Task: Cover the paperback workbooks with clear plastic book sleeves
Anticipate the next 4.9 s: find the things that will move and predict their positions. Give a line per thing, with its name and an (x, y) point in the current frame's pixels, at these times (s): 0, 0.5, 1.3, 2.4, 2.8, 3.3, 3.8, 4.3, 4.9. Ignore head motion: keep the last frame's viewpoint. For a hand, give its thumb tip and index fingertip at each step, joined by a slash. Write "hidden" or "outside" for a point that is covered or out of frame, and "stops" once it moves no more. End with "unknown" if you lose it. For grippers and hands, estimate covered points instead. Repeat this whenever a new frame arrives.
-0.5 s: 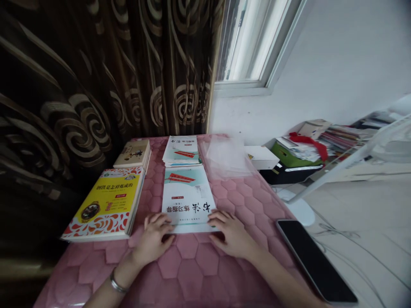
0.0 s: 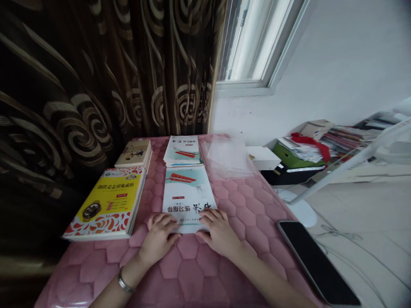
white and teal calligraphy workbook: (189, 196) (188, 197) (189, 196) (191, 184) stops
left hand: (176, 234)/(179, 230) (158, 233)/(164, 232) (161, 209)/(165, 205) (186, 200)/(190, 198) (185, 208)/(192, 203) (173, 206)/(176, 207) (155, 204)/(161, 205) (156, 206)/(162, 207) (182, 206)/(185, 208)
right hand: (198, 231)/(198, 224) (222, 225)/(211, 222) (216, 204)/(211, 203) (216, 173)/(217, 174) (199, 200)/(197, 201) (205, 206)/(204, 208) (226, 205)/(220, 205) (228, 205)/(221, 205) (193, 205)/(193, 206)

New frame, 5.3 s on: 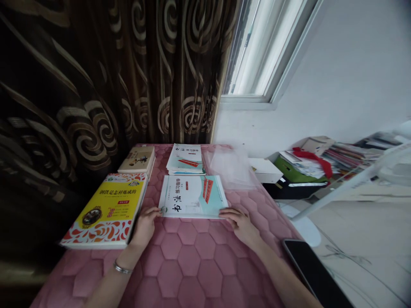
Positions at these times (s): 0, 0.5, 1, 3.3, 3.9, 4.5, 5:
white and teal calligraphy workbook: (193, 196) (191, 195) (192, 202) (193, 193) (196, 181) (194, 198) (187, 201)
left hand: (151, 216)/(162, 216) (178, 219)/(187, 214) (189, 223)/(196, 219) (173, 185)/(173, 184) (170, 185)/(171, 181) (176, 189)/(173, 190) unknown
right hand: (228, 218)/(217, 218) (225, 213)/(211, 214) (197, 189)/(194, 186) unknown

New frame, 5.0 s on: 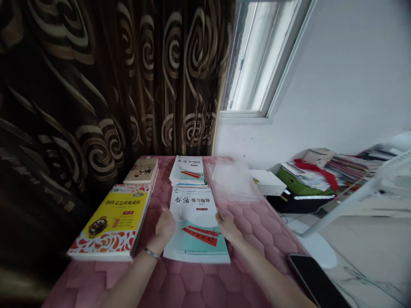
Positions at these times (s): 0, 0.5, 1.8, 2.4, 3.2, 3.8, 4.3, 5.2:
white and teal calligraphy workbook: (189, 212) (182, 214) (118, 226) (121, 224) (115, 221) stops
clear plastic book sleeve: (232, 180) (232, 180) (232, 180) (232, 180) (232, 180) (232, 177) (230, 176) (203, 229)

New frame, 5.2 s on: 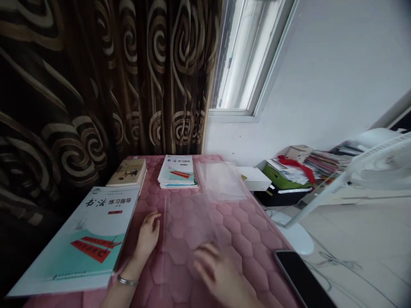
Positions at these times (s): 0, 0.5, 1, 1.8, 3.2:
left hand: (156, 221)/(161, 216) (159, 223)/(164, 220) (164, 228)/(167, 231) (140, 226)/(143, 223) (182, 255)/(183, 233)
right hand: (198, 258)/(192, 253) (215, 226)/(211, 225) (186, 234)/(180, 233) (251, 222)/(243, 217) (214, 202)/(208, 201)

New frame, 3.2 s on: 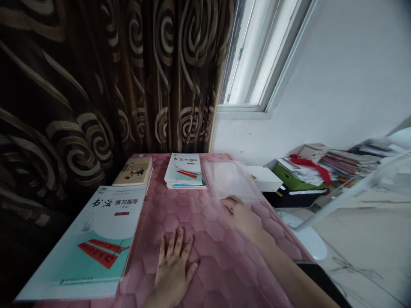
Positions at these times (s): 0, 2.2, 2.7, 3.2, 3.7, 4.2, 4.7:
white and teal calligraphy workbook: (185, 169) (208, 233) (240, 248) (238, 248) (236, 248) (238, 250) (240, 251)
left hand: (191, 261)/(193, 237) (179, 241)/(176, 231) (199, 257)/(202, 239) (211, 273)/(203, 242) (211, 275)/(204, 243) (210, 283)/(205, 245) (210, 284)/(205, 245)
right hand: (225, 205)/(218, 204) (229, 217)/(222, 216) (255, 229)/(247, 231) (252, 227)/(247, 228) (253, 229)/(249, 234) unknown

